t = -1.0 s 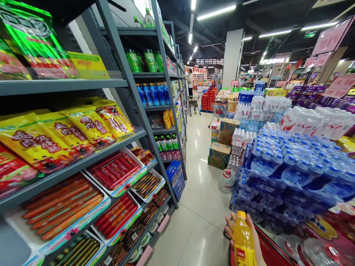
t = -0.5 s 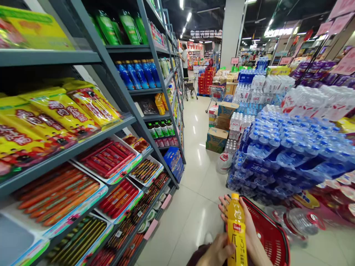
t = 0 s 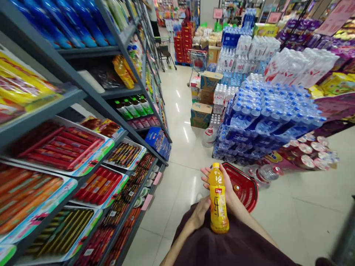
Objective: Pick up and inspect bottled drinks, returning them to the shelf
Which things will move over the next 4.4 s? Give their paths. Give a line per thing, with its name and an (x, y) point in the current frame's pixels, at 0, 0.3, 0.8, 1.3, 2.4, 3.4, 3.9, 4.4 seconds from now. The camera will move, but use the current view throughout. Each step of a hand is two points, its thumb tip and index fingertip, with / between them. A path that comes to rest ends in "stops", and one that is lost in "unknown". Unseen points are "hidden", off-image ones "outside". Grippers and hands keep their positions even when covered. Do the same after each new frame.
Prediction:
orange juice bottle with yellow label: (218, 199) (219, 198) (217, 196) (209, 182) (186, 102) (162, 79) (166, 72) (173, 70)
left hand: (210, 198)/(219, 204) (212, 197)/(221, 203) (210, 194)/(219, 200) (203, 185)/(211, 188) (191, 115)/(183, 109) (162, 88)/(158, 81) (163, 76)/(166, 81) (169, 76)/(175, 78)
right hand: (218, 165)/(205, 168) (219, 165)/(207, 167) (218, 165)/(207, 165) (210, 157)/(206, 159) (188, 86)/(186, 89) (165, 68)/(165, 71) (166, 61)/(166, 64) (173, 60)/(173, 63)

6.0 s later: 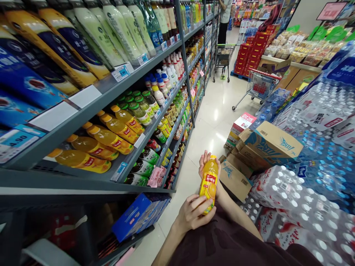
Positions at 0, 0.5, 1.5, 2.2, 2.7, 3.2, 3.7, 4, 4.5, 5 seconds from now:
orange juice bottle with yellow label: (209, 184) (208, 185) (200, 179) (202, 177) (201, 176) (195, 180) (171, 184) (115, 173) (94, 157) (92, 154)
left hand: (205, 209)/(216, 212) (202, 205)/(208, 206) (190, 190)/(188, 194) (201, 193)/(194, 179) (199, 191)/(195, 182) (200, 187)/(194, 172) (176, 182)/(168, 177) (123, 165)/(106, 166) (106, 148)/(78, 149) (105, 145)/(78, 149)

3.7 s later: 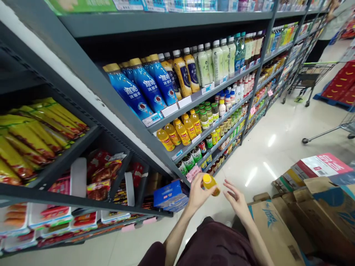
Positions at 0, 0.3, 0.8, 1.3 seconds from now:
orange juice bottle with yellow label: (210, 185) (181, 153) (174, 137) (172, 135)
left hand: (214, 186)/(210, 177) (187, 150)/(178, 146) (181, 134)/(169, 129) (180, 132)/(168, 129)
right hand: (224, 193)/(223, 185) (232, 199)/(229, 197) (234, 202)/(230, 202) (235, 203)/(232, 203)

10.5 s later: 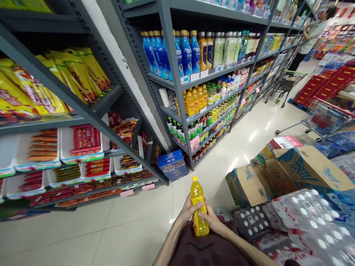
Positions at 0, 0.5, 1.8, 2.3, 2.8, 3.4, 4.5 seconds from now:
orange juice bottle with yellow label: (199, 208) (204, 209) (205, 206) stops
left hand: (204, 203)/(201, 197) (210, 205)/(207, 198) (210, 200)/(207, 192) (206, 206)/(200, 187) (207, 205)/(206, 198) (213, 210)/(208, 201) (204, 198)/(208, 205)
right hand: (198, 213)/(198, 208) (203, 213)/(201, 211) (206, 209)/(200, 210) (207, 207)/(202, 209) (209, 206)/(201, 209) (210, 196)/(199, 208) (209, 201)/(203, 210)

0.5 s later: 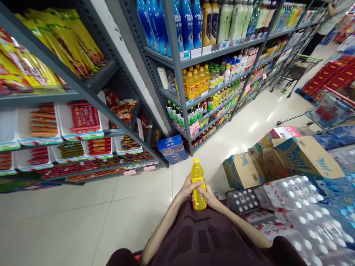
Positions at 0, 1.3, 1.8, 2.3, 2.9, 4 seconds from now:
left hand: (204, 182)/(202, 176) (204, 178)/(202, 171) (199, 183)/(196, 167) (201, 182)/(201, 177) (206, 186)/(202, 180) (198, 176)/(202, 183)
right hand: (197, 189)/(196, 188) (200, 185)/(195, 186) (200, 184)/(196, 186) (202, 183)/(196, 186) (205, 175)/(193, 185) (203, 179)/(197, 187)

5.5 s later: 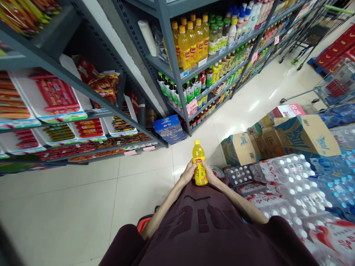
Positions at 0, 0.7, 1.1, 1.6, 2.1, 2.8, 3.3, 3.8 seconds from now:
left hand: (199, 163)/(201, 161) (199, 163)/(200, 161) (199, 163)/(200, 161) (199, 163)/(200, 161) (196, 162)/(195, 157) stops

